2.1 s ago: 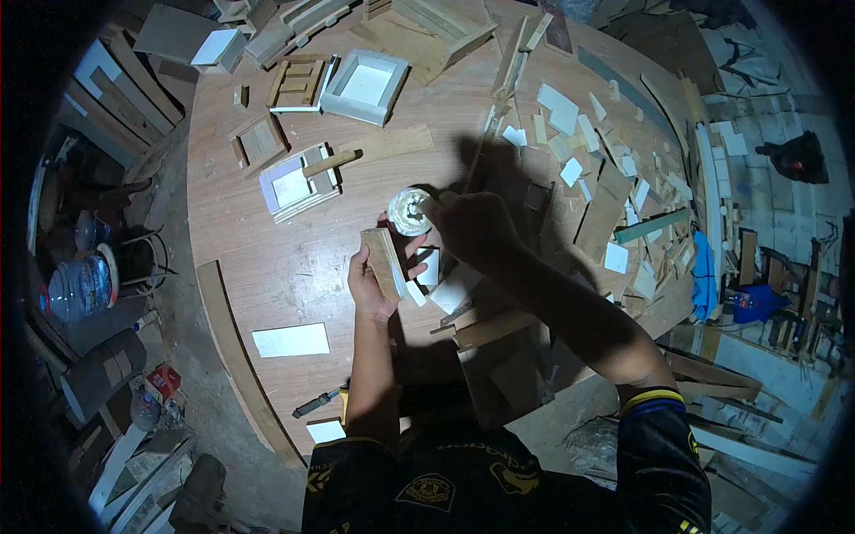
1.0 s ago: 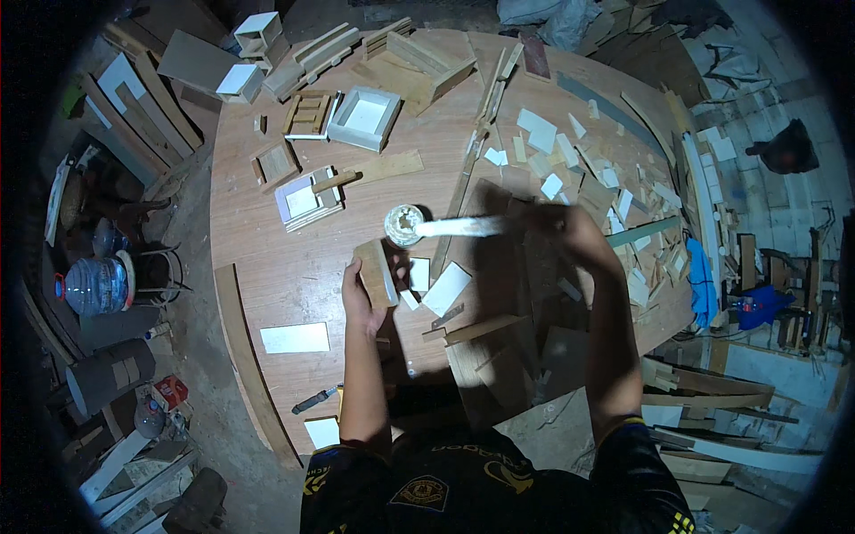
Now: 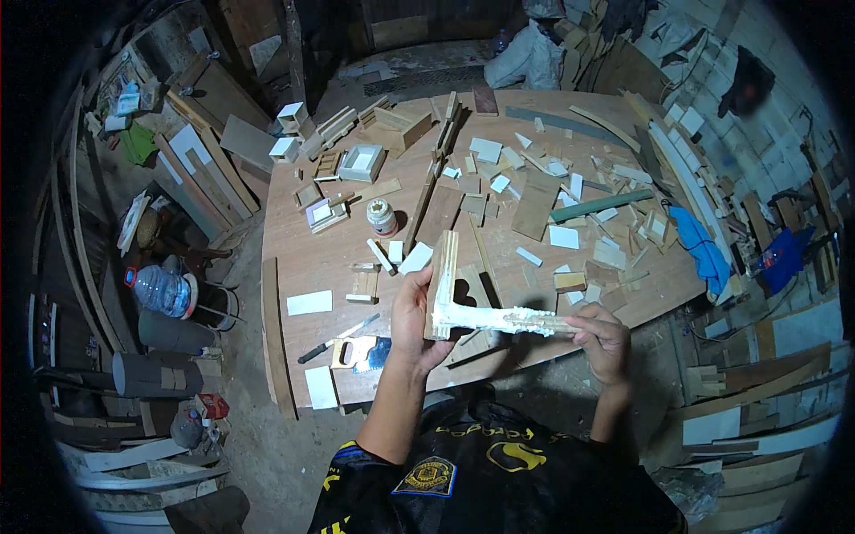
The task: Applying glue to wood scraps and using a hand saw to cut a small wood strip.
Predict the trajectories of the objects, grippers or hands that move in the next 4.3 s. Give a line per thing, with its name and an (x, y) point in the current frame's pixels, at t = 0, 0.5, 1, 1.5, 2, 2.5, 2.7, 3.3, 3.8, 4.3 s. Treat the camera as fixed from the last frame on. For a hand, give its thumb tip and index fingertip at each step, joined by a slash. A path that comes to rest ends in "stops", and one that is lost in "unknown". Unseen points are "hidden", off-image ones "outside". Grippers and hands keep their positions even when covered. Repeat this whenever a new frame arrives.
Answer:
glue-coated wooden spreader stick: (510, 320) (547, 360) (551, 336) (531, 372) (542, 350) (541, 362) (536, 337) (542, 296) (537, 295) (533, 306)
brown-faced plywood block: (441, 283) (483, 315) (490, 324) (469, 334) (473, 329) (474, 335) (479, 339) (478, 341) (474, 348) (471, 351)
left hand: (426, 266)/(451, 266) (468, 299)/(496, 292) (467, 307)/(498, 302) (448, 315)/(480, 323) (449, 312)/(482, 309) (455, 315)/(488, 315) (458, 317)/(486, 315) (460, 315)/(491, 315) (453, 322)/(487, 332) (448, 325)/(483, 333)
right hand: (569, 336)/(562, 319) (609, 369)/(605, 354) (614, 357)/(609, 341) (600, 378)/(595, 364) (609, 362)/(604, 348) (605, 362)/(599, 348) (603, 351)/(597, 338) (604, 330)/(600, 312) (597, 330)/(593, 314) (600, 334)/(595, 318)

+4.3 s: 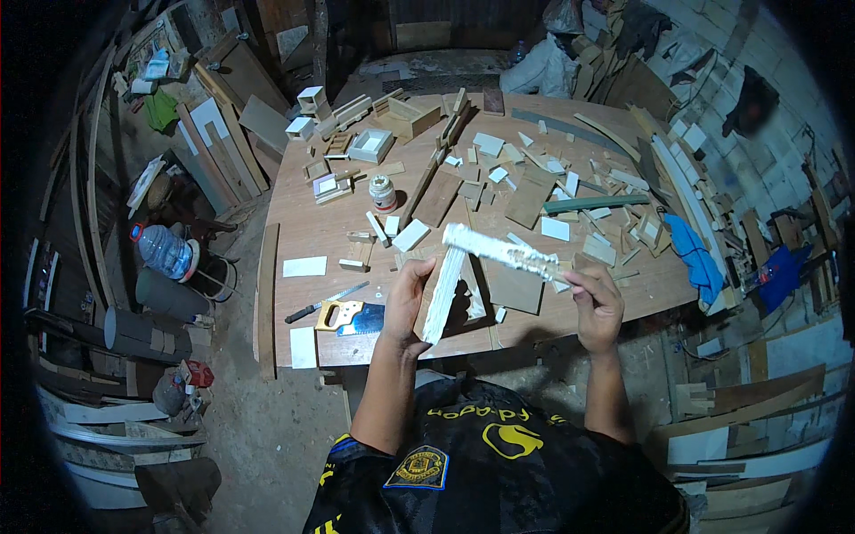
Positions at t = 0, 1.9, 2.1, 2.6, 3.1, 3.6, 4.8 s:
glue-coated wooden spreader stick: (506, 254) (487, 275) (465, 283) (455, 229) (400, 248) (416, 231) (418, 253)
brown-faced plywood block: (442, 287) (413, 311) (409, 308) (375, 257) (361, 224) (360, 208) (357, 208)
left hand: (423, 260)/(455, 269) (400, 281)/(429, 287) (392, 277)/(423, 280) (369, 239)/(393, 244) (361, 210)/(380, 211) (361, 194)/(373, 199) (347, 193)/(365, 196)
right hand: (571, 287)/(567, 270) (551, 309)/(545, 295) (532, 302)/(526, 289) (509, 270)/(504, 256) (457, 249)/(456, 249) (461, 245)/(459, 242) (475, 255)/(472, 255)

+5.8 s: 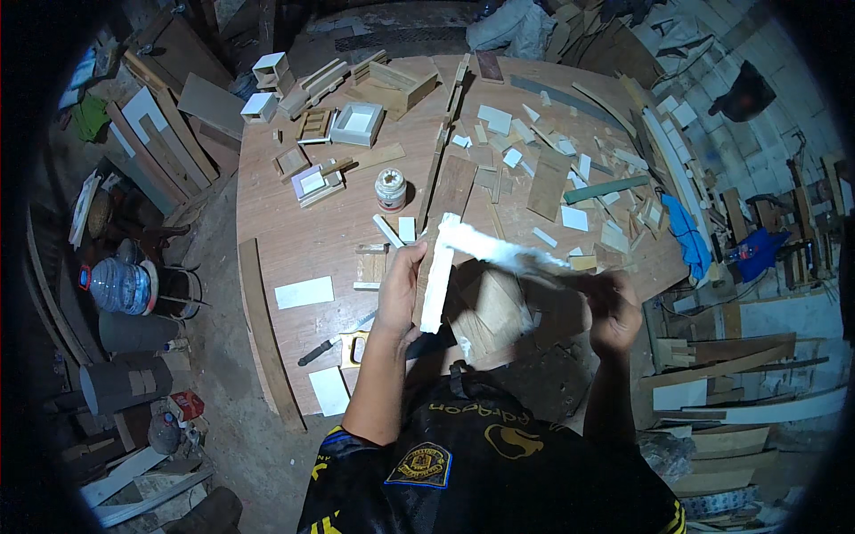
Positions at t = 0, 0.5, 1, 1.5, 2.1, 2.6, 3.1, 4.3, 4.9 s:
glue-coated wooden spreader stick: (510, 258) (510, 274) (537, 214) (435, 170) (400, 176) stops
brown-faced plywood block: (436, 274) (436, 278) (430, 268) (364, 258) (360, 261) (378, 275) (417, 292) (454, 316) (463, 316)
left hand: (415, 241)/(443, 247) (420, 244)/(450, 253) (412, 241)/(437, 245) (344, 254)/(351, 252) (343, 252)/(348, 254) (364, 262)/(369, 264) (410, 276)/(410, 281) (446, 303)/(436, 312) (460, 303)/(441, 316)
right hand: (590, 289)/(586, 275) (576, 292)/(582, 285) (586, 272)/(583, 253) (484, 189)/(478, 177) (408, 171)/(409, 170) (462, 190)/(469, 171) (488, 336)/(512, 286) (519, 332)/(522, 299) (502, 344)/(503, 300)

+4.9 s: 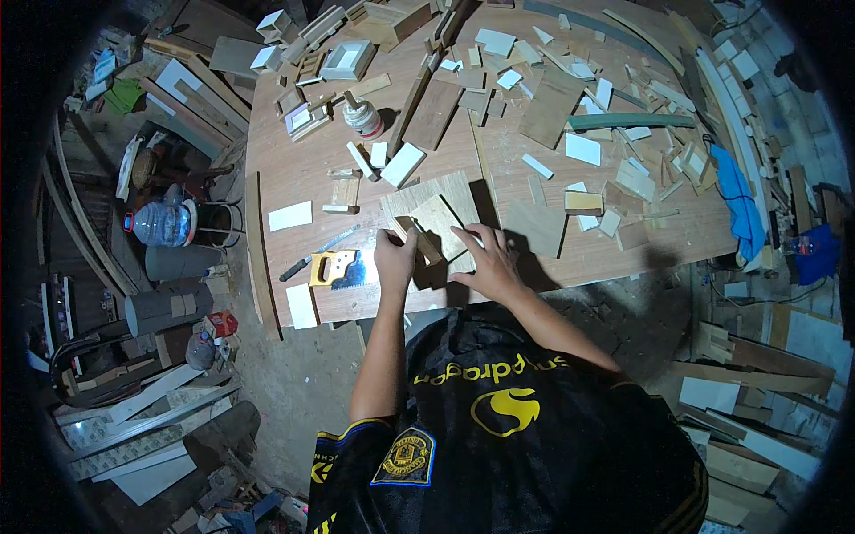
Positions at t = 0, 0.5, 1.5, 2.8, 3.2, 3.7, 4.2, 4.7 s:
brown-faced plywood block: (419, 243) (431, 241) (494, 244) (444, 260) stops
pale rectangular plywood panel: (440, 224) (438, 218) (450, 242) stops
left hand: (414, 229)/(397, 242) (411, 228)/(403, 240) (441, 264)/(433, 210) (418, 258)/(421, 243) stops
right hand: (457, 279)/(456, 228) (449, 264)/(448, 244) (505, 274)/(516, 262) (465, 277)/(472, 261) stops

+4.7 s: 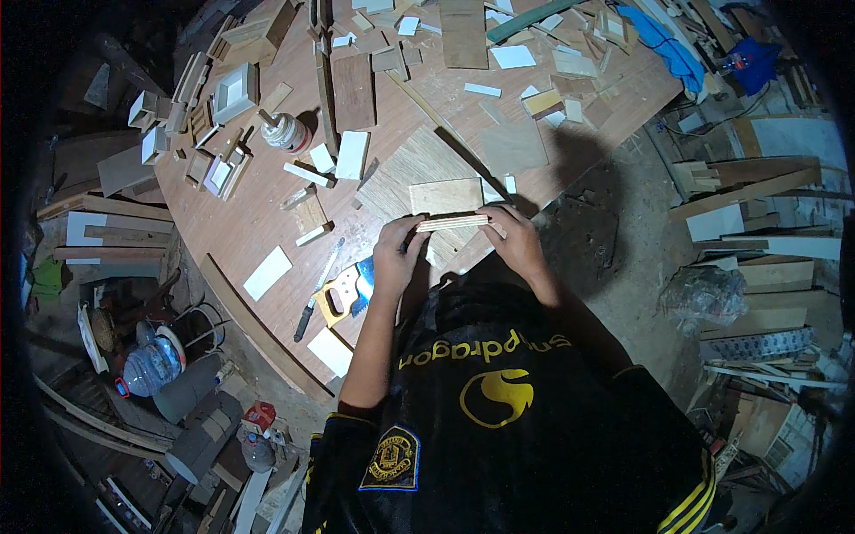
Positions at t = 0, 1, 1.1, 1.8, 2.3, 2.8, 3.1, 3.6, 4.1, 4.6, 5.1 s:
left hand: (424, 235)/(419, 220) (422, 234)/(417, 221) (421, 234)/(417, 222) (412, 234)/(411, 221) (413, 235)/(411, 221) (412, 234)/(410, 221) (414, 233)/(410, 222) (414, 233)/(409, 218) (400, 223)/(396, 208) (411, 216)/(402, 207) (408, 219)/(407, 219)
right hand: (483, 227)/(483, 209) (481, 227)/(483, 210) (480, 227)/(482, 209) (480, 226)/(484, 214) (482, 226)/(485, 215) (481, 224)/(485, 215) (481, 224)/(486, 214) (481, 225)/(485, 212) (492, 224)/(490, 198) (474, 207)/(484, 204) (474, 216)/(478, 212)

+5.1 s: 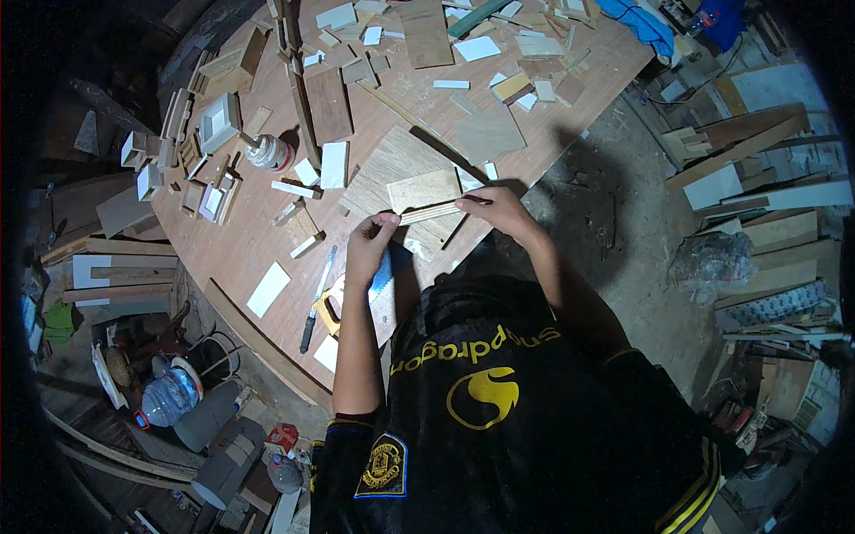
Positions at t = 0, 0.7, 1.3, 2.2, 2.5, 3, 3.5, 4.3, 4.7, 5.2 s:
brown-faced plywood block: (430, 212) (430, 211) (431, 211) (429, 211) (429, 211) (428, 208) (400, 223) (399, 223) (398, 211) (404, 196)
pale rectangular plywood panel: (423, 190) (423, 190) (423, 190) (423, 190) (423, 190) (420, 190) (422, 202) (432, 213) (432, 209) (439, 198)
left hand: (394, 218)/(394, 219) (395, 218)/(395, 221) (395, 218)/(396, 221) (377, 212)/(388, 217) (361, 227)/(371, 224) (399, 253)/(412, 250) (417, 258)/(419, 253) (435, 253)/(424, 252) (432, 246)/(413, 247) (432, 239)/(407, 240)
right hand: (456, 205)/(463, 203) (456, 206)/(463, 203) (457, 205)/(463, 202) (469, 186)/(470, 200) (478, 183)/(477, 177) (468, 183)/(436, 164) (455, 220)/(453, 197) (441, 190)/(417, 179) (449, 192)/(428, 176) (454, 177)/(436, 163)

